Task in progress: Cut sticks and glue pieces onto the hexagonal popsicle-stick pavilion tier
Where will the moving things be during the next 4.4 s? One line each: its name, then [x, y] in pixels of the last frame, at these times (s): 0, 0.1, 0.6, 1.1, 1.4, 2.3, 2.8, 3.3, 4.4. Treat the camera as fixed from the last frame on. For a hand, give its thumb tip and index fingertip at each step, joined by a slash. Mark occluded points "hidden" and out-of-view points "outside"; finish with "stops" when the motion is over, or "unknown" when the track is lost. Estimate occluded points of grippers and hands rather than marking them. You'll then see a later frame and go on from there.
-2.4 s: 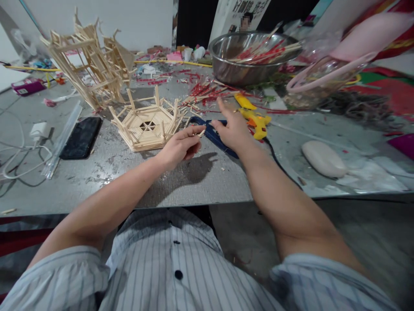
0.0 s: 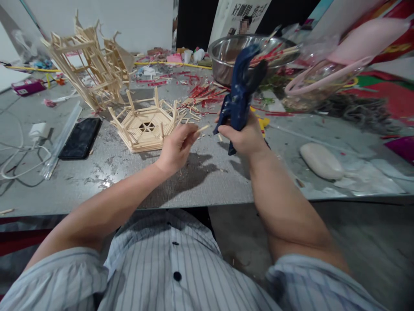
dark blue cutting pliers: [239, 97] [225, 106] [208, 120] [208, 122] [208, 122] [210, 121] [209, 120] [209, 120] [218, 108]
short wooden stick: [202, 129] [194, 121] [190, 116] [188, 118] [188, 118] [194, 119] [191, 118] [191, 117] [197, 118]
left hand: [199, 135]/[199, 137] [192, 129]/[193, 130] [187, 124]/[188, 124] [188, 124]/[191, 124] [188, 124]/[191, 124] [190, 125]/[193, 125] [188, 123]/[193, 127] stops
right hand: [215, 128]/[216, 117] [214, 132]/[214, 117] [211, 137]/[206, 114] [211, 139]/[205, 119] [211, 139]/[204, 119] [210, 135]/[207, 126] [210, 135]/[207, 115] [210, 135]/[209, 112] [212, 128]/[218, 119]

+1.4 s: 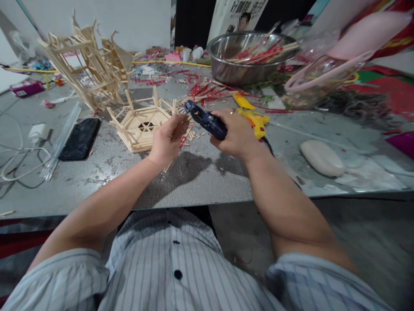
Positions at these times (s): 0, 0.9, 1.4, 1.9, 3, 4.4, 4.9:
dark blue cutting pliers: [207, 121] [209, 120] [208, 118] [208, 119] [217, 106] [195, 138] [202, 135]
short wooden stick: [187, 117] [193, 117] [190, 117] [190, 115] [196, 117] hidden hidden
left hand: [187, 123]/[190, 123] [189, 124]/[192, 124] [187, 122]/[192, 126] [188, 124]/[193, 125] [186, 122]/[191, 125] [150, 135]/[148, 137] [150, 137]/[151, 140]
right hand: [210, 138]/[203, 117] [210, 134]/[207, 125] [209, 134]/[206, 114] [210, 133]/[208, 111] [211, 126]/[218, 117] [192, 144]/[201, 131] [157, 134]/[156, 129]

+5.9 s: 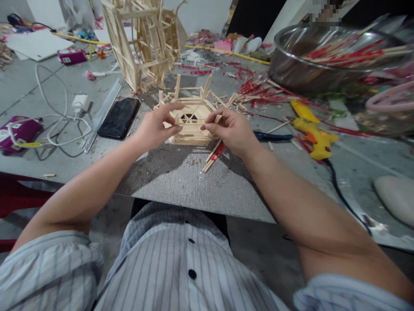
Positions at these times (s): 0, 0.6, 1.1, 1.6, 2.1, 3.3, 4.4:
left hand: [177, 129]/[183, 111] [180, 127]/[180, 124] [183, 124]/[182, 126] [182, 124]/[182, 126] [183, 126]/[181, 126] [181, 126]/[180, 126] [180, 129]/[183, 121]

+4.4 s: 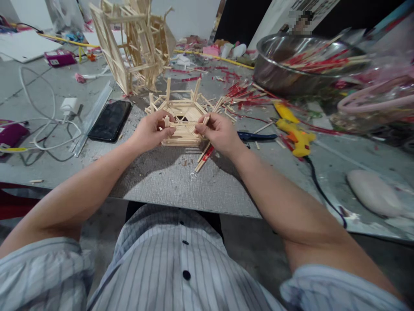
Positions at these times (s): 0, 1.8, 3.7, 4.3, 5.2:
short wooden stick: [184, 124] [182, 124] [172, 125] [172, 125] [178, 126]
left hand: [172, 131]/[174, 123] [168, 135]/[173, 114] [166, 132]/[166, 128] [166, 131]/[161, 130] [167, 129]/[163, 130]
right hand: [190, 126]/[196, 127] [182, 118]/[184, 117] unknown

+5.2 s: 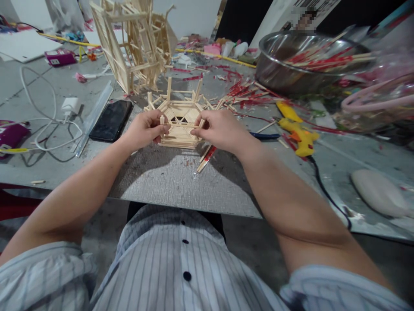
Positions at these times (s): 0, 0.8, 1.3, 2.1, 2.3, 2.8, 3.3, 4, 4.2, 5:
short wooden stick: [180, 126] [181, 125] [180, 125] [180, 125] [180, 125] [180, 126] [193, 126] stops
left hand: [169, 129]/[165, 130] [171, 129]/[165, 130] [170, 133]/[163, 130] [172, 129]/[163, 130] [171, 130]/[162, 130] [167, 133]/[166, 128] [156, 134]/[167, 108] [160, 137]/[161, 138] [164, 136]/[165, 140] [175, 138]/[174, 142]
right hand: [193, 133]/[193, 131] [193, 134]/[194, 130] [193, 131]/[195, 132] [189, 131]/[194, 130] [191, 131]/[195, 130] [191, 134]/[193, 130] [193, 137]/[192, 127] [178, 130]/[174, 126] [170, 130]/[169, 131] [178, 132]/[175, 134]

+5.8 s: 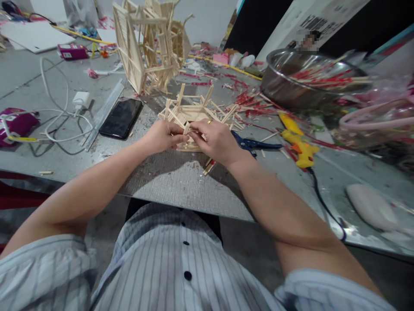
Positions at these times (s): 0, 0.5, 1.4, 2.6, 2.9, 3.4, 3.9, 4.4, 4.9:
yellow hot glue gun: [303, 149] [303, 149] hidden [345, 123] [394, 97] [405, 91] [294, 104] [245, 108] [239, 113]
left hand: [186, 139]/[181, 143] [188, 129]/[182, 116] [168, 106]/[161, 114] [182, 138]/[167, 145] [185, 138]/[168, 145] [187, 134]/[164, 141] [185, 140]/[176, 145] stops
right hand: [190, 134]/[184, 132] [235, 110]/[230, 104] [271, 117]/[265, 119] [337, 129]/[334, 134] [334, 120]/[349, 117] [343, 116]/[351, 108] [266, 130]/[267, 129] [225, 130]/[233, 123] [224, 132]/[233, 127]

